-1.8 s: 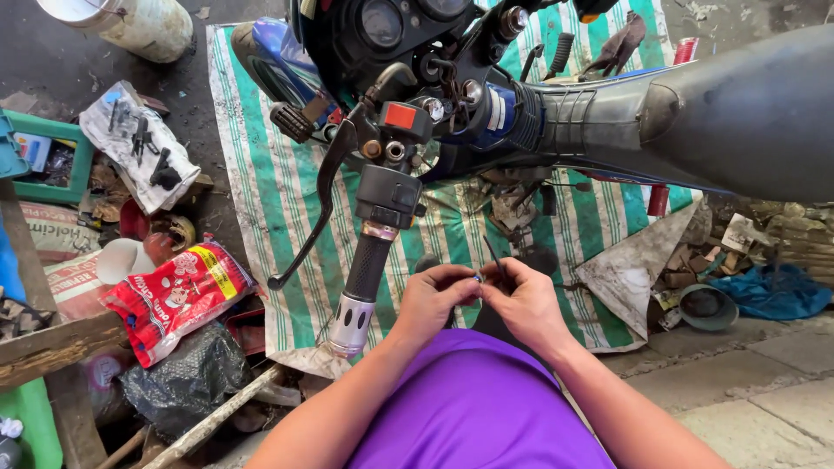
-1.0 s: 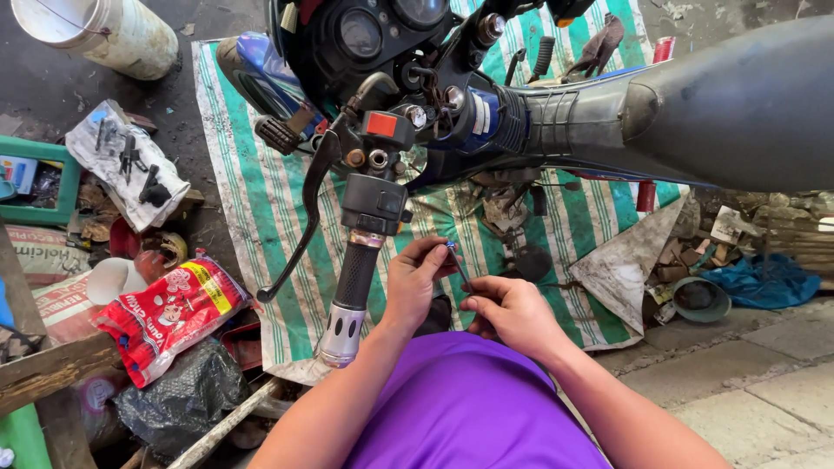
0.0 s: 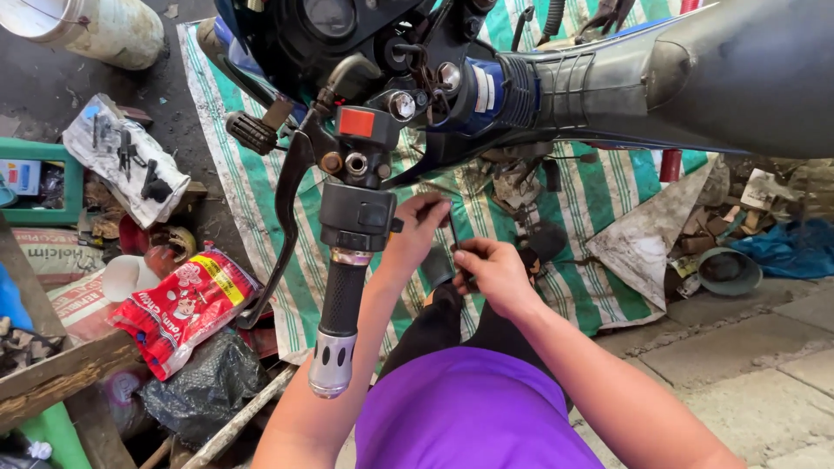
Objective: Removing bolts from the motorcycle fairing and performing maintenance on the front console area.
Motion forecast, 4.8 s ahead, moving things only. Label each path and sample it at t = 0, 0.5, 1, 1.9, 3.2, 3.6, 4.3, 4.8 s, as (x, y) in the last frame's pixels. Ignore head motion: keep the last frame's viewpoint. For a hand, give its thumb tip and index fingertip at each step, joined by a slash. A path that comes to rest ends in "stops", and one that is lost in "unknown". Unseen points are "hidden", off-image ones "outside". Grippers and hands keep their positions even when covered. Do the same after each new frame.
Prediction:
black hex key: (453, 234) (446, 167) (447, 165) (450, 165) (447, 178) stops
small blue metallic bolt: (449, 183) (445, 136) (445, 135) (447, 136) hidden hidden hidden hidden
left hand: (446, 201)/(447, 196) (444, 139)/(441, 133) (446, 138)/(443, 134) (449, 140)/(444, 133) (414, 174)/(416, 174) (441, 158)/(440, 160) (456, 151)/(450, 154) (455, 141)/(443, 145)
right hand: (456, 253)/(454, 248) (444, 183)/(442, 180) (445, 181)/(441, 179) (450, 180)/(445, 178) (448, 179)/(448, 183) (437, 188)/(441, 187) stops

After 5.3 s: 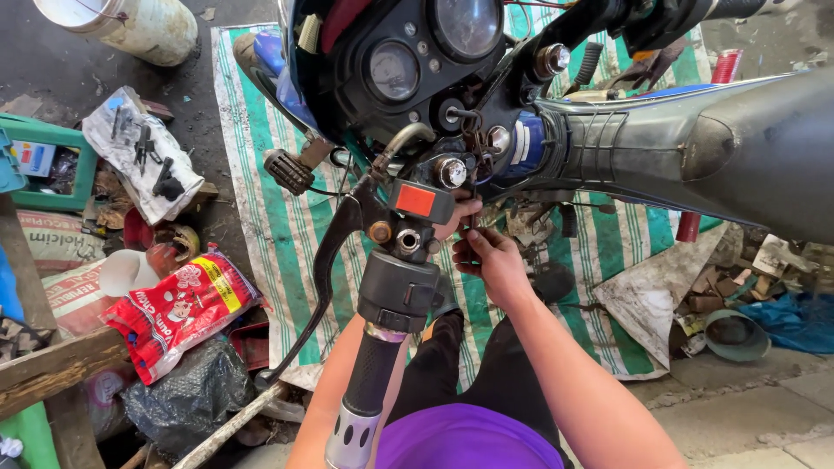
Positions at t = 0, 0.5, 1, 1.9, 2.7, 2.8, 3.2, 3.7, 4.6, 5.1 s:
left hand: (445, 224)/(435, 221) (422, 254)/(414, 248) (468, 219)/(457, 213) (488, 205)/(480, 199) (491, 206)/(480, 200) (492, 206)/(480, 200) (490, 205)/(476, 199) (486, 199)/(473, 194) (476, 196)/(465, 194) (481, 198)/(476, 197)
right hand: (467, 233)/(463, 236) (470, 228)/(463, 230) (464, 249)/(463, 247) (473, 248)/(471, 247) (489, 251)/(473, 254) (464, 263)/(472, 257) (472, 255)/(464, 252) (467, 260)/(466, 262) (467, 259)/(463, 259) (477, 258)/(463, 255)

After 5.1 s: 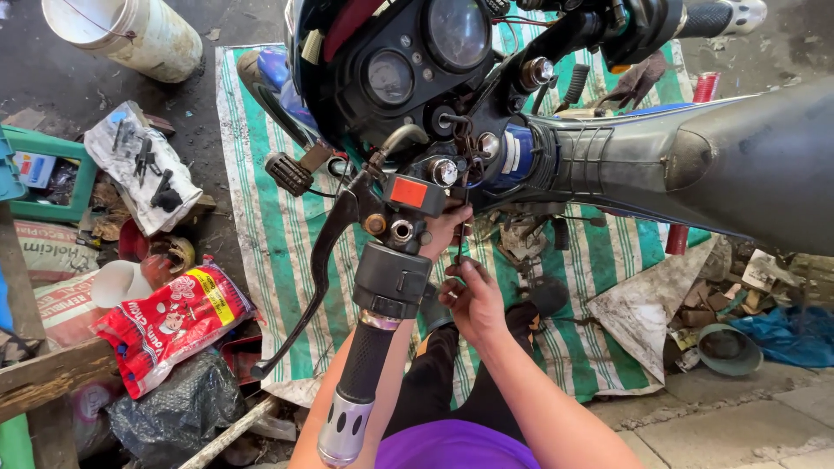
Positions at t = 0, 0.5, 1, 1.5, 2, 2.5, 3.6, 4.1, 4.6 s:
black hex key: (461, 240) (463, 239) (460, 239) (486, 275) (570, 189) (564, 165) (568, 161) stops
left hand: (475, 206)/(470, 206) (471, 204)/(468, 201) (466, 200)/(461, 194) (470, 250)/(466, 245) (550, 188)/(552, 180) (545, 171)/(543, 164) (555, 166)/(560, 165) (549, 164)/(555, 161) (556, 170)/(557, 166)
right hand: (471, 262)/(458, 260) (465, 255)/(452, 261) (457, 256)/(431, 260) (498, 291)/(495, 285) (604, 188)/(606, 192) (596, 158)/(599, 161) (590, 170)/(591, 150) (591, 165)/(601, 167) (588, 170)/(593, 161)

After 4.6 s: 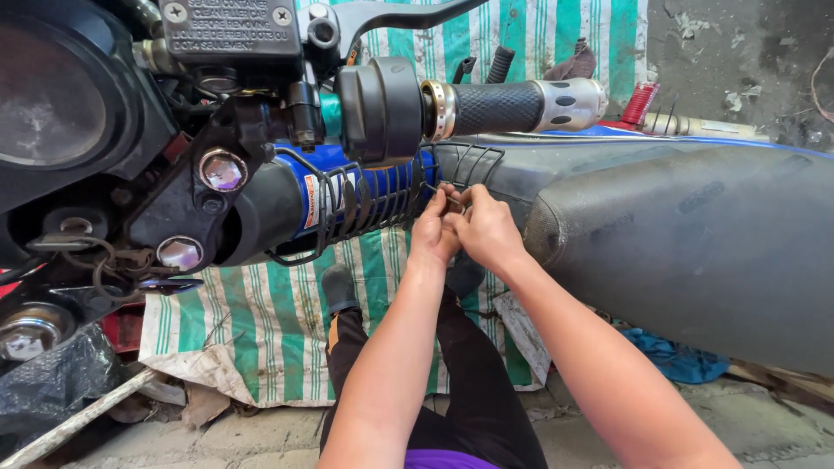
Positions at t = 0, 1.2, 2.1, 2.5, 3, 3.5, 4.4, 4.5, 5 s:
black hex key: (450, 198) (447, 194) (457, 202) (453, 198) (460, 199) (505, 226) (495, 213) (452, 154) (352, 142)
motorcycle handlebar with gauge console: (83, 211) (83, 211) (83, 211) (83, 211) (83, 211) (83, 211) (147, 240) (157, 248) (181, 300)
left hand: (443, 192)/(448, 185) (442, 188)/(448, 187) (446, 190)/(450, 187) (451, 189)/(454, 189) (459, 188)/(459, 187) (392, 342)/(360, 286) outside outside (367, 427)/(266, 468)
right hand: (452, 220)/(463, 207) (458, 200)/(459, 196) (462, 207)/(479, 193) (466, 207)/(476, 209) (472, 211)/(499, 181) (557, 185)/(555, 175) (504, 175)/(499, 160) (454, 131)/(457, 120) (239, 71)/(233, 50)

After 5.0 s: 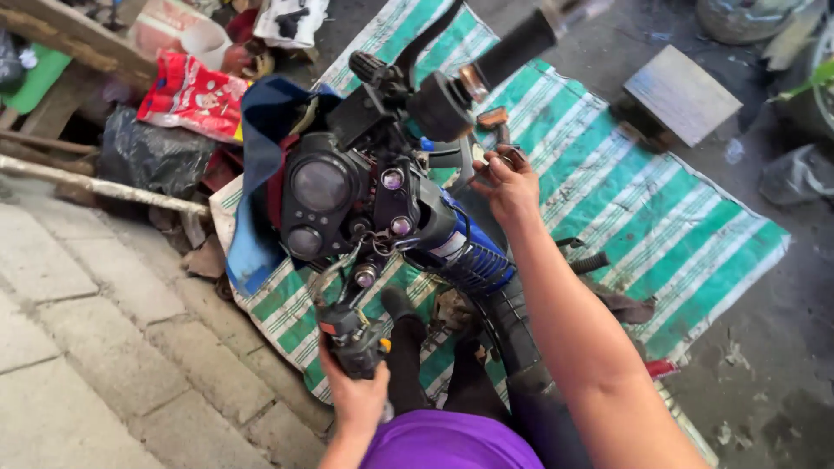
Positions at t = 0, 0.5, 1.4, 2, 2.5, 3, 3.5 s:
black hex key: (506, 232) (467, 181) (476, 180) (490, 178) stops
left hand: (380, 365)/(323, 332) (388, 365)/(325, 330) (394, 293)/(383, 277) (393, 292)/(385, 281) stops
right hand: (492, 158)/(499, 149) (488, 159)/(495, 154) (488, 166)/(513, 136) (507, 150)/(502, 162) (508, 148)/(500, 157) (504, 159)/(501, 154) (525, 169)/(506, 160)

